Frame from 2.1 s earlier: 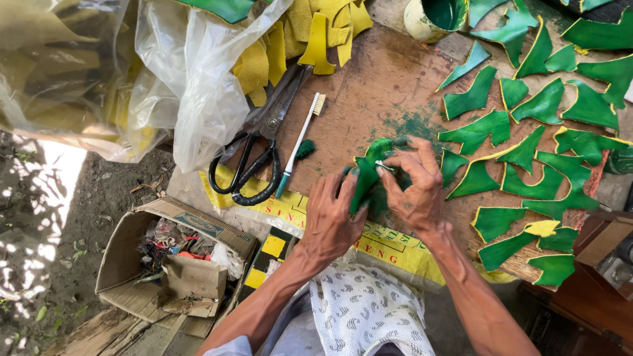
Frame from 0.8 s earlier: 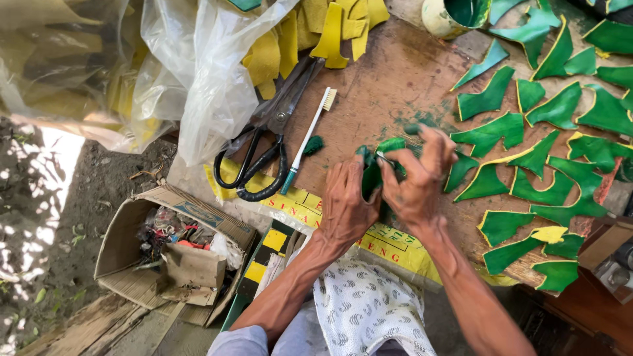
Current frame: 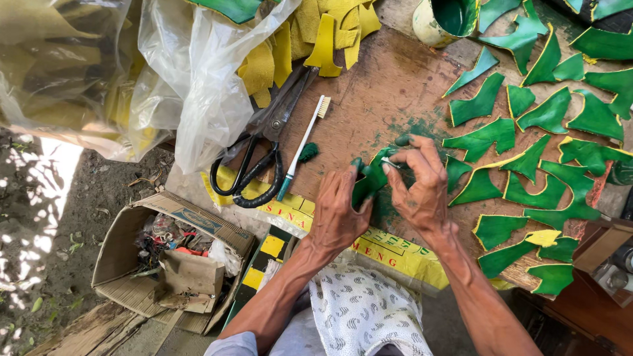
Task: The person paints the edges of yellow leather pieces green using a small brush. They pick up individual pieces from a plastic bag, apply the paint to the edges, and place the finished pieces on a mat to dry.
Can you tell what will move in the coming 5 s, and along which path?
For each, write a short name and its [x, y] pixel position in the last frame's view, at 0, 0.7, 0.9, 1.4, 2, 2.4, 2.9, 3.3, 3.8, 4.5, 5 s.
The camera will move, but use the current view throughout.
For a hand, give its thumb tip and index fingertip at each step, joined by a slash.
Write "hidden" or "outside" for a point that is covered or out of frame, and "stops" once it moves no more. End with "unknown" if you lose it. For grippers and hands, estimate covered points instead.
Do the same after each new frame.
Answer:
small green-stained paint dauber: [389, 162] [375, 162] [395, 149] [417, 158] [382, 153] [376, 161] [411, 155] [416, 165] [413, 180] [437, 134] [399, 176]
notched green leather piece: [374, 175] [366, 183] [376, 175] [373, 177] [367, 184] [367, 183] [378, 179] [378, 178] [381, 179] [381, 172] [384, 163]
left hand: [369, 199]/[356, 163] [368, 199]/[356, 165] [367, 199]/[357, 165] [349, 213]/[350, 187] [349, 214]/[343, 184] [355, 215]/[350, 187] [356, 216]/[351, 190] [356, 219]/[354, 191] [356, 219]/[355, 193] [347, 204]/[352, 176] [349, 203]/[345, 171]
right hand: [388, 167]/[394, 159] [377, 162]/[387, 159] [388, 155]/[397, 152] [412, 166]/[424, 162] [377, 159]/[386, 158] [375, 165]/[384, 165] [399, 162]/[410, 165] [407, 173]/[416, 173] [412, 184]/[421, 182] [426, 142]/[438, 140] [394, 182]/[404, 179]

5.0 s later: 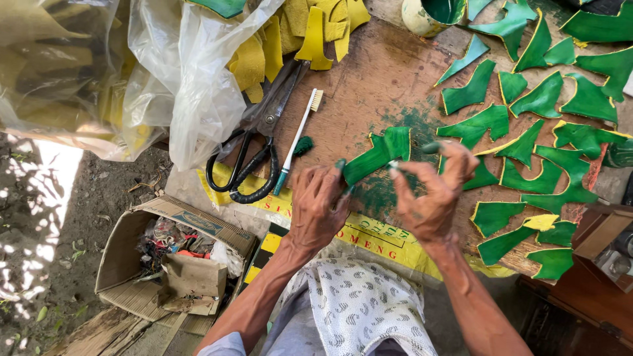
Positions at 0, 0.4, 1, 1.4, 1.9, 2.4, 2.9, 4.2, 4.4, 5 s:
small green-stained paint dauber: [394, 166] [374, 160] [355, 168] [345, 175] [397, 153] [355, 153] [353, 152] [361, 168] [397, 133] [430, 165]
notched green leather piece: [379, 154] [379, 153] [376, 150] [370, 155] [392, 139] [384, 136] [381, 137] [383, 149] [377, 153] [372, 143]
left hand: [345, 195]/[340, 163] [347, 195]/[331, 155] [343, 195]/[327, 146] [340, 191]/[326, 136] [356, 172]/[356, 125] [350, 173]/[330, 118] [341, 170]/[327, 114] [359, 191]/[344, 154] [356, 193]/[340, 155] [358, 190]/[353, 151]
right hand: [389, 173]/[399, 169] [367, 168]/[374, 168] [357, 174]/[358, 173] [353, 176]/[354, 171] [395, 161]/[403, 155] [361, 160]/[362, 154] [360, 160]/[361, 153] [368, 167]/[375, 165] [386, 144]/[394, 148] [429, 168]/[439, 166]

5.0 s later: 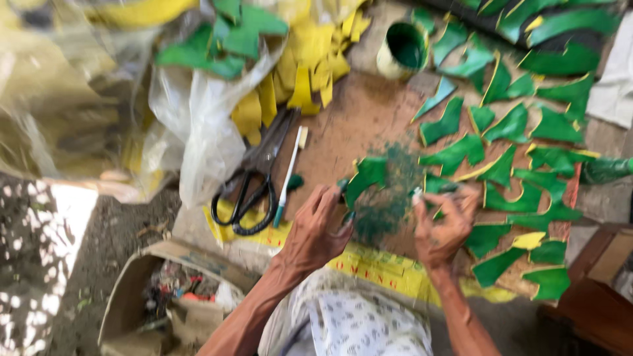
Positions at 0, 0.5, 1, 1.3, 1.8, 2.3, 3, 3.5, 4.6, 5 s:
small green-stained paint dauber: [416, 195] [413, 154] [395, 157] [383, 160] [392, 160] [411, 147] [405, 154] [442, 123] [452, 144] [463, 101]
notched green leather piece: [365, 177] [382, 63] outside outside outside outside outside hidden hidden hidden
fan-shaped green leather piece: [228, 8] [228, 8] [228, 8] [228, 8] [228, 8] hidden hidden [360, 90] [381, 158] [375, 163]
left hand: [350, 220]/[341, 185] [423, 56]/outside outside outside outside outside outside [345, 75]/[344, 14] [378, 163]/[379, 137] [353, 196]/[350, 177]
right hand: [415, 198]/[425, 195] [414, 159]/[423, 156] [396, 159]/[404, 156] [383, 163]/[391, 161] [390, 161]/[399, 159] [412, 147]/[420, 145] [406, 153]/[413, 152] [449, 125]/[455, 117] [454, 145]/[455, 138] [470, 98]/[472, 91]

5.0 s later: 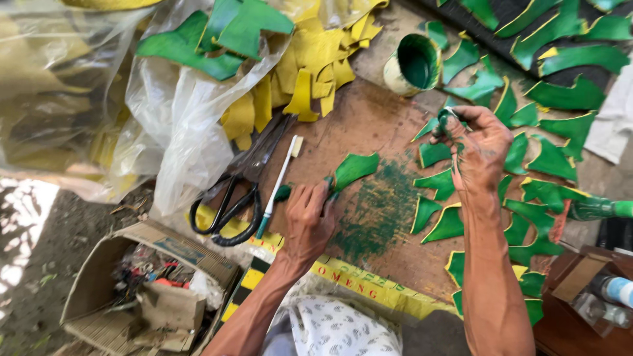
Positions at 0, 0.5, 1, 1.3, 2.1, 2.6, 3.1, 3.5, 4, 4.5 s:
small green-stained paint dauber: [444, 120] [458, 99] [414, 75] [411, 71] [427, 66] [386, 162] [353, 199] [348, 204] [348, 201] [360, 190]
fan-shaped green leather piece: [354, 169] [355, 173] [357, 171] [358, 169] [361, 170] [356, 182] [355, 185] [356, 187] [357, 186] [357, 182]
left hand: [330, 201]/[328, 183] [334, 202]/[330, 185] [337, 200]/[332, 186] [337, 200]/[332, 186] [341, 200]/[336, 183] [333, 214]/[329, 201] [330, 209]/[326, 190] [327, 210]/[319, 180] [325, 207]/[320, 182] [342, 207]/[334, 190]
right hand: [451, 118]/[454, 110] [465, 97]/[465, 90] [421, 83]/[420, 74] [417, 78]/[419, 72] [420, 73]/[430, 65] [389, 167]/[391, 161] [352, 203]/[356, 197] [350, 204]/[355, 199] [351, 201]/[358, 197] [361, 191]/[369, 189]

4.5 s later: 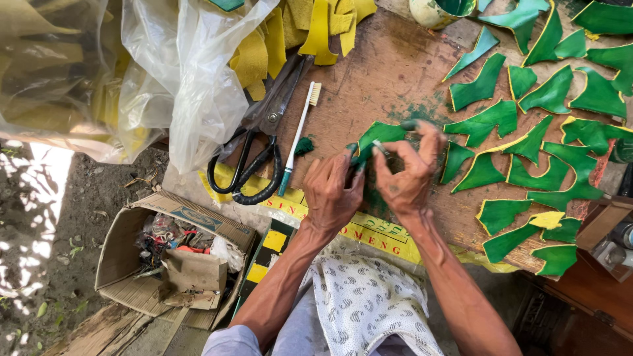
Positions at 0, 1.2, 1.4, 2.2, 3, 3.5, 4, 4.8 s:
small green-stained paint dauber: [379, 146] [369, 134] [363, 139] [393, 126] [379, 148] [364, 152] [362, 148] [370, 125]
left hand: [360, 166]/[352, 147] [364, 167]/[352, 174] [365, 167]/[352, 173] [361, 166]/[349, 177] [349, 164]/[349, 157] [350, 159]/[344, 151] stops
right hand: [381, 148]/[389, 145] [371, 138]/[379, 137] [371, 136]/[381, 135] [399, 125]/[410, 125] [380, 154]/[387, 144] [370, 156]/[375, 147] [365, 152]/[374, 147] [366, 138]/[374, 133]

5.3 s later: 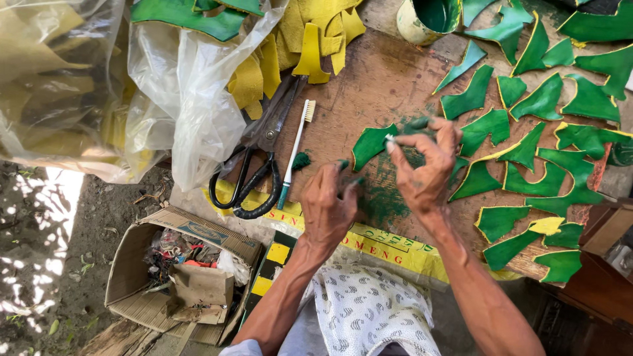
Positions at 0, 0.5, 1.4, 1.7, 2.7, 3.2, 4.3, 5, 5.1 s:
small green-stained paint dauber: [390, 140] [380, 125] [399, 128] [432, 105] [459, 101] [452, 99] [419, 104] [412, 129] [424, 129]
fan-shaped green leather piece: [371, 143] [367, 145] [372, 143] [374, 145] outside outside outside hidden hidden
left hand: [351, 182]/[343, 163] [356, 175]/[346, 168] [356, 174]/[348, 175] [357, 180]/[348, 179] outside outside outside outside [257, 3]/outside
right hand: [390, 145]/[399, 142] [373, 133]/[384, 133] [398, 132]/[407, 132] [423, 115]/[434, 112] [459, 106]/[466, 99] [455, 103]/[461, 97] [425, 108]/[427, 104] [418, 135]/[420, 128] [428, 134]/[432, 128]

